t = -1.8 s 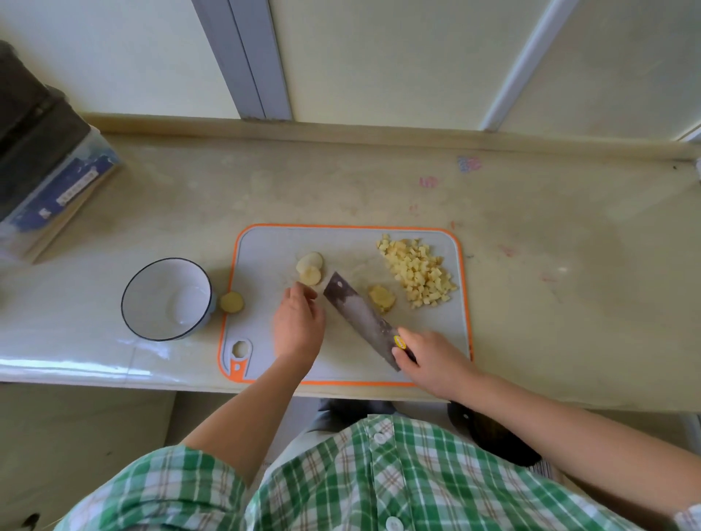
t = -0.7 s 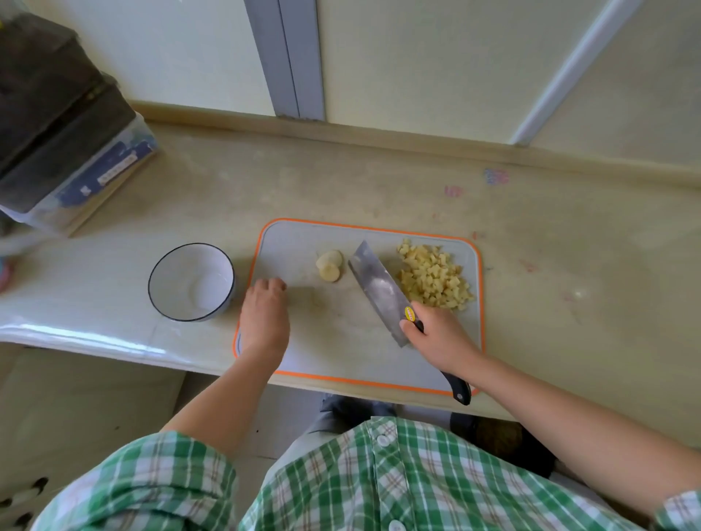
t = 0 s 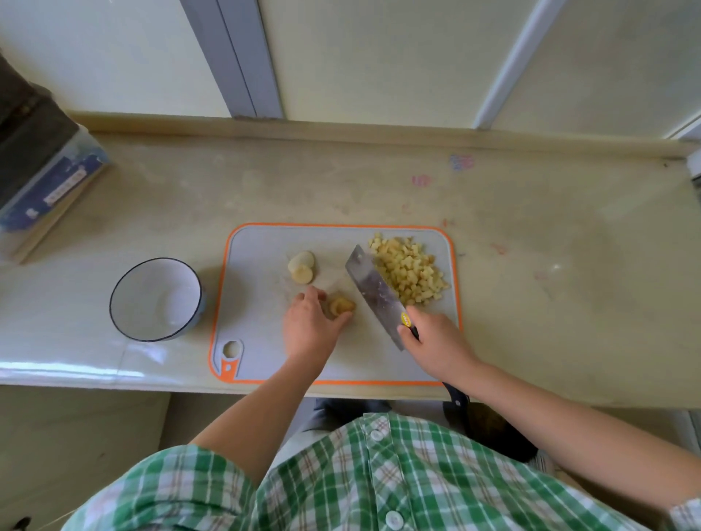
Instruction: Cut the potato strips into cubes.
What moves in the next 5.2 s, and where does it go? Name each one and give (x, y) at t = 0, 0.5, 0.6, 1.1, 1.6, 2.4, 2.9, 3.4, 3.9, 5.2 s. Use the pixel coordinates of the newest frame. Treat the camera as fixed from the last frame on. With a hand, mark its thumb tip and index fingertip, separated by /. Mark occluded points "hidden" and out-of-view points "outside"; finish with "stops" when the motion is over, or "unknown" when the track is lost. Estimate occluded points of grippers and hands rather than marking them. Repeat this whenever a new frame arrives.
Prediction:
cleaver with black handle: (380, 298) (382, 302) (381, 301) (382, 298) (377, 299) (372, 283) (369, 298) (363, 297) (397, 269) (381, 296)
round yellow potato slice: (341, 307) (354, 301) (354, 301) (359, 302) stops
left hand: (349, 310)/(324, 298) (358, 305)/(344, 299) (359, 306)/(346, 297) (362, 304)/(353, 299) (353, 306)/(356, 306) (352, 304)/(353, 304) (347, 306)/(354, 306) (344, 307)/(354, 306) (350, 308)/(362, 290) (367, 311)/(351, 298)
right hand: (401, 324)/(416, 330) (405, 327)/(417, 331) (404, 326)/(417, 331) (406, 325)/(419, 331) (403, 326)/(410, 333) (395, 310)/(406, 318) (395, 326)/(401, 331) (387, 326)/(391, 333) (418, 299)/(435, 311) (400, 321)/(413, 329)

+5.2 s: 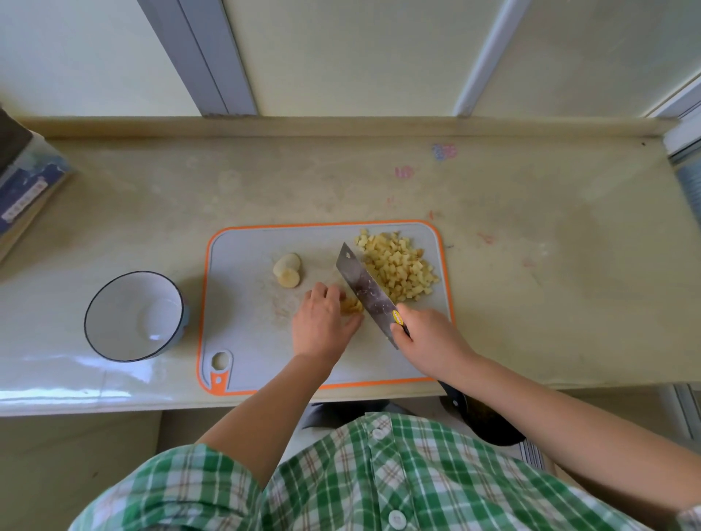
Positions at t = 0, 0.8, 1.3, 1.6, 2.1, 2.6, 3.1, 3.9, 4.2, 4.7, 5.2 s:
cleaver with black handle: (371, 296) (372, 291) (365, 292) (362, 294) (363, 282) (355, 290) (352, 293) (352, 296) (350, 298) (356, 279) (383, 284)
left hand: (359, 311)/(341, 298) (356, 308)/(344, 291) (351, 308)/(344, 306) (352, 307)/(348, 302) (348, 310)/(338, 296) (343, 311)/(340, 309) (343, 310)/(341, 308) (337, 312)/(336, 310) (337, 310)/(335, 310) (336, 308)/(336, 306) (295, 296)/(294, 293)
right hand: (393, 320)/(407, 327) (396, 315)/(409, 323) (389, 319)/(400, 326) (387, 324)/(393, 329) (384, 308)/(396, 316) (378, 320)/(385, 331) (373, 326)/(377, 335) (375, 322)/(383, 329) (373, 330)/(377, 340) (374, 305)/(380, 312) (405, 305)/(417, 312)

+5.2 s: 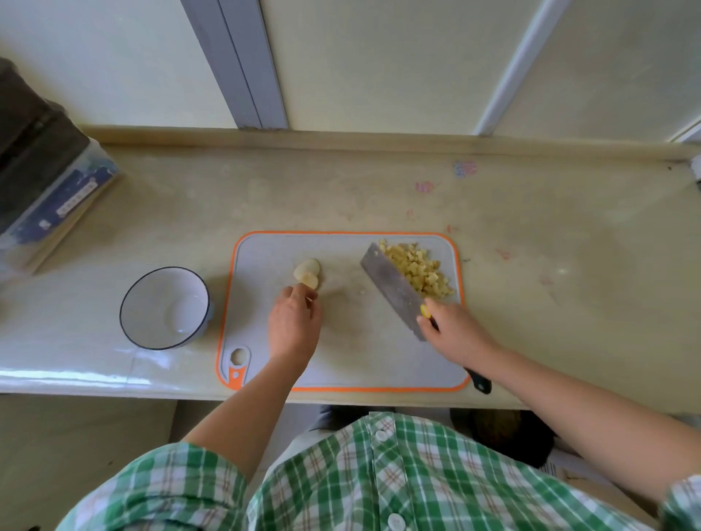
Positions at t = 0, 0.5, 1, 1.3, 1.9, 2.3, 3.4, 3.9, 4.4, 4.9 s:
cleaver with black handle: (398, 292) (395, 283) (360, 277) (359, 274) (364, 270) (380, 261) (396, 268) (374, 269) stops
large pale potato slice: (307, 268) (307, 268) (307, 268) (307, 268) (307, 268) (307, 268) (307, 269) (310, 279) (336, 285) (323, 298)
left hand: (313, 299)/(312, 296) (323, 286)/(319, 293) (359, 279)/(372, 286) (357, 276)/(372, 286) (362, 270)/(372, 277) (379, 258)/(392, 274) (298, 287)/(293, 260) (311, 282)/(307, 275) (331, 284)/(327, 285) (305, 282)/(301, 271)
right hand: (418, 314)/(430, 322) (420, 305)/(432, 310) (398, 298)/(382, 266) (393, 288)/(373, 262) (401, 293)/(385, 268) (411, 318)/(398, 295) (411, 306)/(421, 315) (390, 305)/(397, 313) (393, 302)/(400, 311) (392, 306)/(402, 316)

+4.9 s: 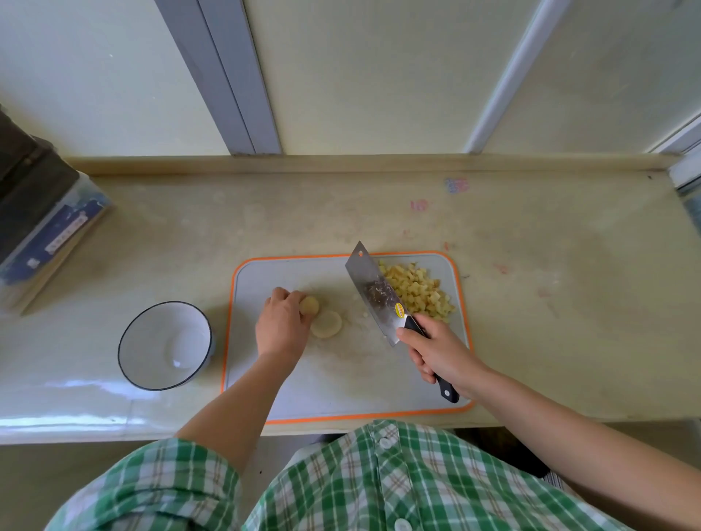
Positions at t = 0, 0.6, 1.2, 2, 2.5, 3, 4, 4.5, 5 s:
cleaver with black handle: (379, 294) (378, 296) (379, 298) (382, 297) (376, 307) (383, 306) (382, 310) (381, 309) (388, 306)
large pale potato slice: (326, 323) (332, 323) (332, 323) (352, 326) (354, 333) (356, 331) (351, 327) stops
small round potato slice: (309, 307) (325, 326) (326, 326) (346, 323) (344, 328) stops
left hand: (307, 308)/(302, 297) (323, 342)/(319, 321) (332, 334)/(320, 314) (358, 332)/(342, 322) (346, 333)/(342, 317) (359, 336)/(346, 318) (311, 360)/(344, 337) (342, 335)/(338, 317) (338, 325)/(349, 311)
right hand: (398, 331)/(410, 341) (399, 332)/(406, 340) (400, 332)/(411, 342) (404, 334)/(416, 345) (399, 343)/(409, 351) (405, 343)/(412, 351) (407, 347)/(416, 356) (408, 345)/(418, 354) (413, 340)/(425, 349)

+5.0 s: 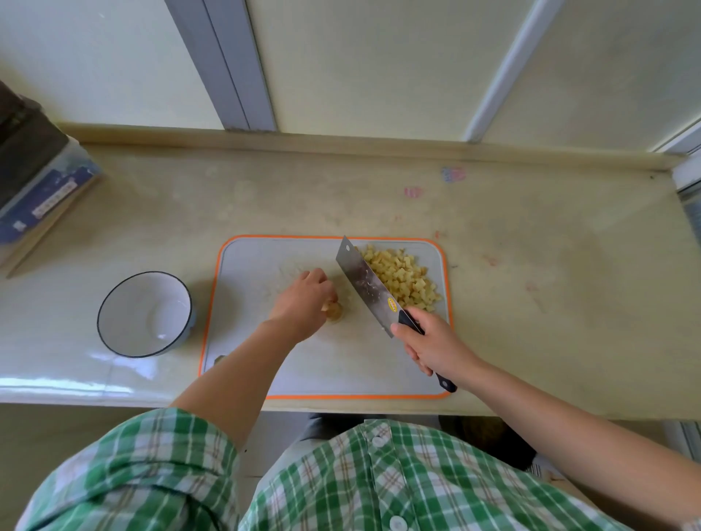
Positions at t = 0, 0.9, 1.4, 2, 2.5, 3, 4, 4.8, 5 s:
cleaver with black handle: (370, 289) (370, 281) (361, 289) (350, 302) (354, 300) (359, 298) (339, 296) (347, 288) (341, 290)
large pale potato slice: (334, 307) (341, 300) (340, 324) stops
small round potato slice: (332, 311) (338, 297) (337, 319) stops
left hand: (321, 307)/(333, 293) (347, 313)/(335, 305) (340, 315)/(324, 314) (328, 312)/(323, 315) (306, 309)/(297, 306) (331, 319)/(325, 311) (330, 319)/(327, 319) stops
right hand: (392, 324)/(404, 334) (393, 317)/(403, 327) (387, 329)/(398, 339) (373, 341)/(378, 345) (376, 340)/(381, 343) (384, 338)/(392, 344) (361, 331)/(365, 337) (364, 318)/(367, 326) (365, 320)/(374, 328)

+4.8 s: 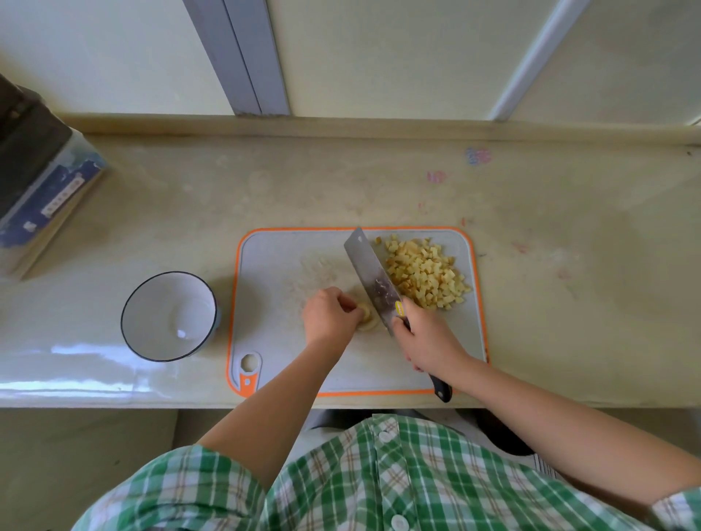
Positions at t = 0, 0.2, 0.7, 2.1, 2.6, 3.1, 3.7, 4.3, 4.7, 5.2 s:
cleaver with black handle: (376, 282) (371, 286) (365, 294) (359, 296) (353, 290) (397, 268) (403, 272) (387, 281) (375, 296) (367, 304)
large pale potato slice: (368, 319) (366, 318) (363, 323) (360, 325) (359, 325) (369, 317) (369, 319) (364, 329) (359, 330) (355, 331)
small round potato slice: (364, 313) (363, 312) (362, 317) (358, 319) (362, 317) (365, 314) (365, 314) (357, 328) (354, 329) (351, 328)
left hand: (362, 310)/(356, 309) (357, 310)/(355, 311) (356, 312)/(356, 315) (350, 315)/(356, 317) (350, 314)/(355, 320) (339, 325)/(357, 312) (363, 317)/(370, 299) (361, 335)/(347, 324) (358, 339)/(346, 324) (354, 333)/(353, 322)
right hand: (395, 314)/(397, 322) (396, 316)/(406, 325) (390, 328)/(396, 337) (383, 332)/(385, 334) (375, 325)/(379, 329) (415, 307)/(424, 317) (418, 309)/(425, 319) (407, 313)/(416, 322) (394, 329)/(404, 340) (370, 348)/(374, 357)

